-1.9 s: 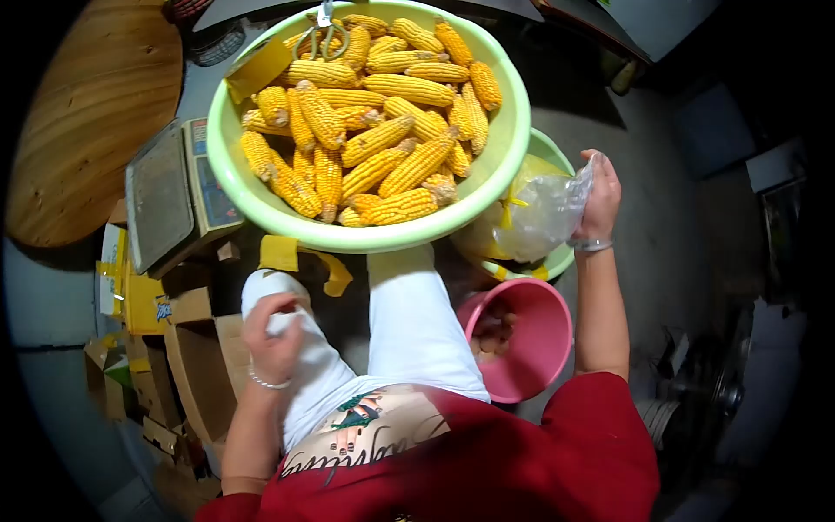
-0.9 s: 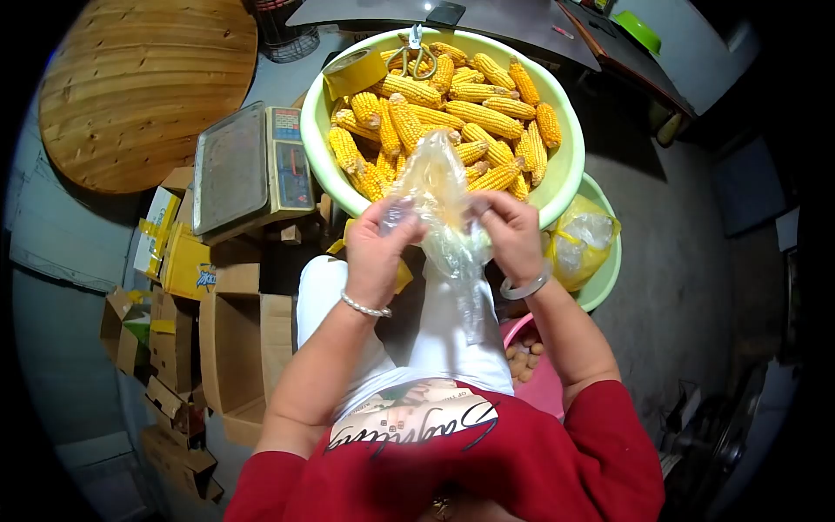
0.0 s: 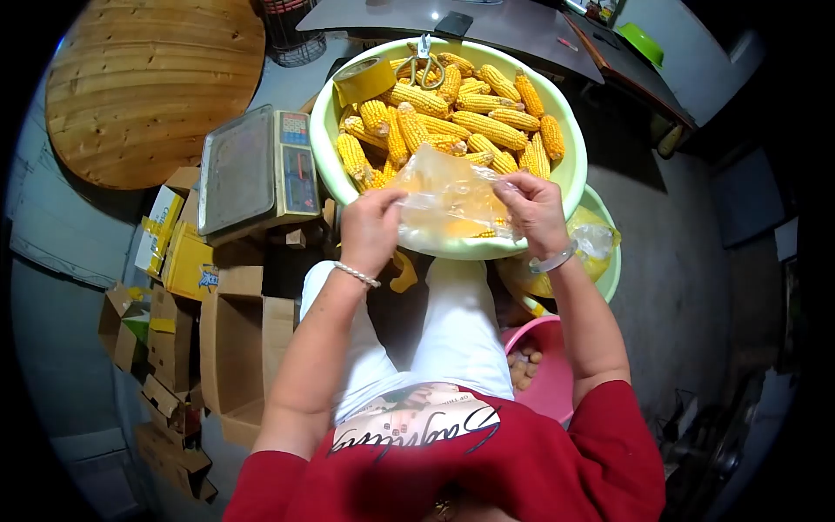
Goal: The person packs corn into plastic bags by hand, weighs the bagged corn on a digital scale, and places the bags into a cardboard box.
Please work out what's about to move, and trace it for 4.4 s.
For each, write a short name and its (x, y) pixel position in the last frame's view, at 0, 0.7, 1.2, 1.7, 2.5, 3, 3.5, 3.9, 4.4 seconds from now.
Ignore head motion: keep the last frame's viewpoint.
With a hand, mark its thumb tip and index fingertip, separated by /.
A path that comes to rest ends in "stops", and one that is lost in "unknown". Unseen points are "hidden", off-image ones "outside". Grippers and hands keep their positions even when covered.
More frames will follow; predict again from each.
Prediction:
clear plastic bag: (450, 202) (431, 206) (438, 205) (451, 210) (469, 207) (467, 206) (468, 207) (460, 211) (418, 194)
yellow corn cob: (491, 129) (491, 129) (491, 129) (491, 129) (478, 124) (482, 126) (501, 105) (453, 148) (426, 183)
left hand: (393, 203)/(401, 193) (402, 195)/(404, 169) (382, 189)/(386, 177) (416, 191)/(411, 187) (420, 191)/(412, 191) (423, 188)/(413, 190) (421, 183)/(411, 194) (419, 179)/(410, 187) (396, 169)/(392, 176)
right hand: (496, 188)/(492, 189) (466, 189)/(455, 173) (496, 197)/(494, 198) (494, 207)/(493, 206) (491, 130)/(500, 123) (481, 133)/(502, 134) (503, 108)/(501, 111) (465, 179)/(443, 141) (449, 197)/(429, 162)

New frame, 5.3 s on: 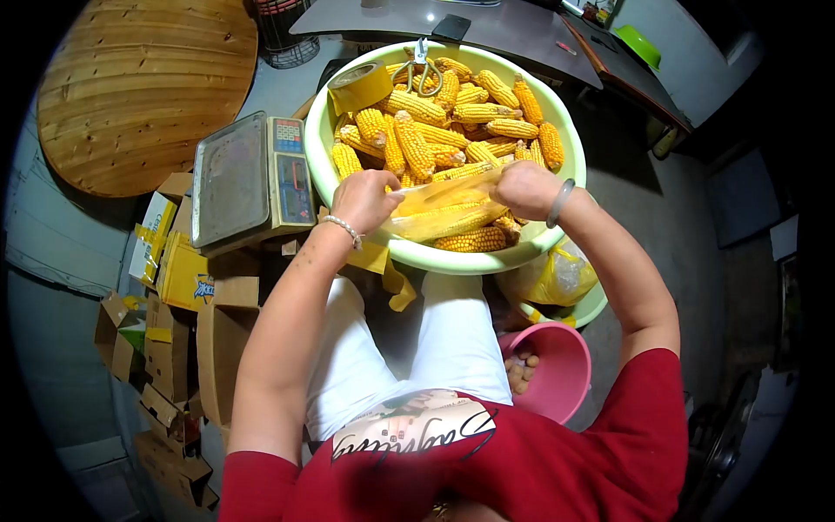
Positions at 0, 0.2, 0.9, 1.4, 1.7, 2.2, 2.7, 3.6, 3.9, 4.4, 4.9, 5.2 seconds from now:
clear plastic bag: (444, 207) (437, 198) (422, 183) (451, 199) (463, 207) (473, 205) (474, 200) (262, 147) (222, 173) (223, 165) (224, 172) (218, 175)
yellow corn cob: (444, 222) (440, 220) (426, 199) (448, 212) (453, 217) (460, 218) (462, 217) (274, 171) (231, 183) (230, 169) (229, 174) (222, 175)
left hand: (398, 194)/(392, 190) (380, 158)/(376, 153) (372, 127)/(374, 134) (440, 159)/(445, 146) (478, 182)/(482, 157) (493, 181)/(496, 161) (497, 165)/(486, 167) (216, 79)/(223, 81) (186, 122)/(189, 123) (191, 118)/(194, 118) (202, 132)/(201, 127) (208, 151)/(207, 146)
right hand: (508, 199)/(509, 199) (504, 185)/(508, 186) (484, 181)/(489, 183) (503, 184)/(491, 177) (491, 182)/(484, 182) (502, 175)/(498, 171) (520, 217)/(514, 211) stops

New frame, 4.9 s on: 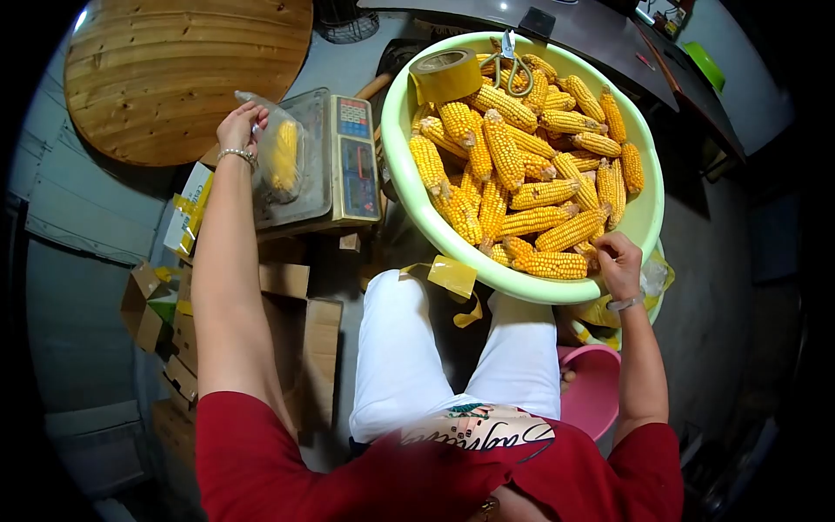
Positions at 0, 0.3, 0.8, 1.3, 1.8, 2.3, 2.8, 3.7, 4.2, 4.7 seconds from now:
yellow corn cob: (284, 157) (278, 158) (273, 152) (295, 136) (295, 141) stops
left hand: (255, 107)/(253, 101) (262, 129)/(260, 124) (276, 170)/(256, 161) (307, 155)/(288, 152) (293, 160)/(263, 155) (311, 247)/(313, 247) (364, 281)/(365, 284) (343, 288)/(346, 292) (345, 287)/(347, 291) (344, 282)/(347, 284)

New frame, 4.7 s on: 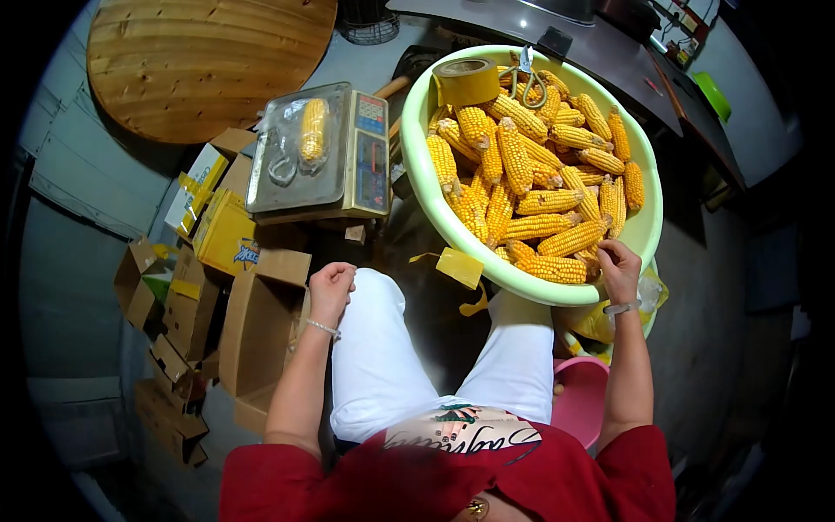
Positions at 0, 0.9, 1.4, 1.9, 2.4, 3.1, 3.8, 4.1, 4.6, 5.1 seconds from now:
clear plastic bag: (296, 138) (299, 135) (300, 134) (301, 133) (302, 121) (500, 114) (574, 243) (563, 246) (559, 239) (558, 255)
yellow corn cob: (313, 130) (313, 130) (313, 130) (313, 131) (309, 127) (499, 146) (534, 245) (528, 247) (535, 249) (534, 257)
left hand: (352, 268)/(354, 271) (299, 149)/(296, 168) (283, 128)/(258, 140) (276, 105)/(261, 116) (284, 69)/(281, 71) (514, 26)/(514, 27) (607, 214)/(603, 206) (593, 207)/(590, 199) (584, 191)/(588, 187) (575, 202)/(572, 202)
right hand: (600, 251)/(600, 246) (601, 251)/(600, 247) (599, 252)/(599, 249) (599, 252)/(598, 249) (599, 253)/(598, 249) (604, 251)/(603, 247) (595, 251)/(613, 207) (569, 216)/(557, 205) (606, 211)/(596, 210) (573, 226)/(562, 225)

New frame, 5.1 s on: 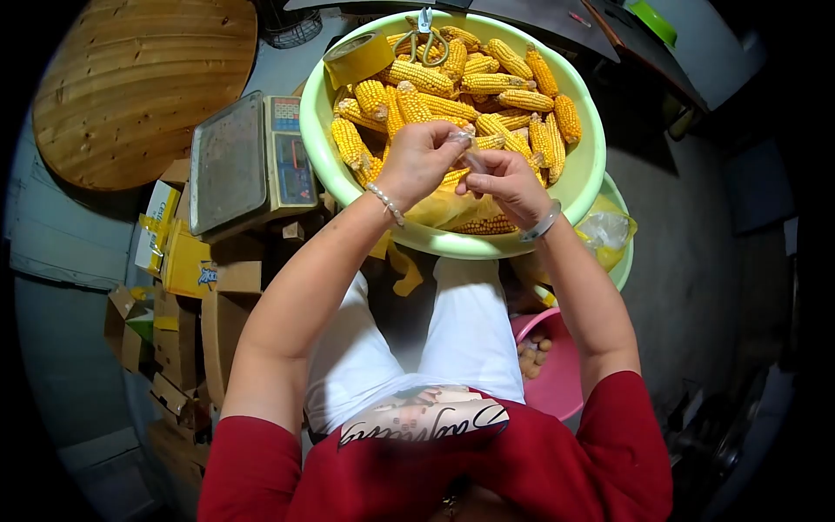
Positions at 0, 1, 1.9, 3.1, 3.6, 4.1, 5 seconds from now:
clear plastic bag: (453, 202) (445, 192) (441, 196) (440, 201) (453, 195) (469, 201) (176, 307)
yellow corn cob: (447, 213) (445, 204) (443, 208) (445, 212) (458, 207) (486, 204) (183, 313)
left hand: (467, 142)/(467, 145) (462, 137)/(464, 94) (445, 163)/(458, 151) (419, 184)/(428, 180) (438, 163)/(438, 152) (463, 176)/(467, 170) (154, 281)/(161, 293)
right hand: (469, 168)/(459, 170) (450, 150)/(448, 163) (456, 155)/(459, 153) (459, 188)/(447, 176) (449, 165)/(448, 160) (480, 166)/(479, 145) (528, 189)/(525, 185)

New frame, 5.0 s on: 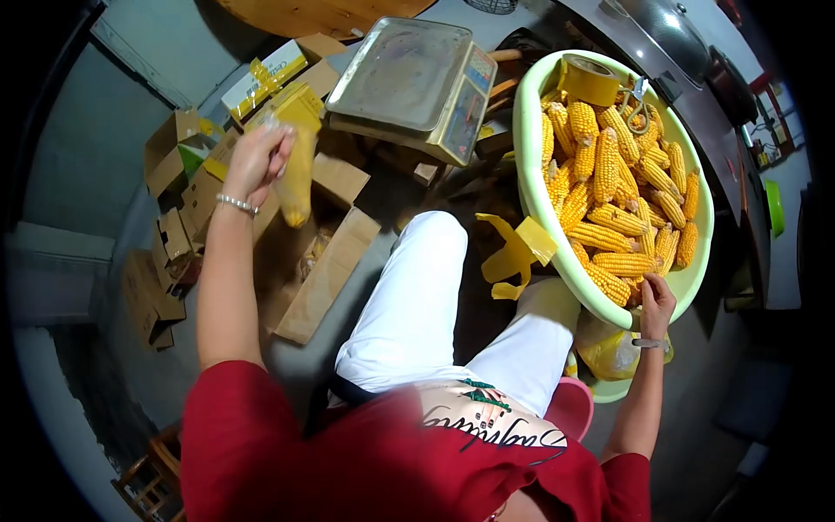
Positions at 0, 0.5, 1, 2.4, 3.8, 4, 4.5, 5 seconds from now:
clear plastic bag: (292, 170) (267, 263) (290, 288) (309, 270) (306, 270) (298, 265) (301, 271) (305, 275)
yellow corn cob: (296, 180) (271, 264) (292, 287) (305, 271) (302, 273) (294, 266) (297, 271) (301, 276)
left hand: (285, 126)/(285, 143) (259, 246)/(259, 252) (281, 284)/(283, 286) (318, 284)/(324, 277) (348, 247)/(352, 248) (323, 266)/(326, 267) (306, 291)/(308, 290) (330, 280)/(331, 283)

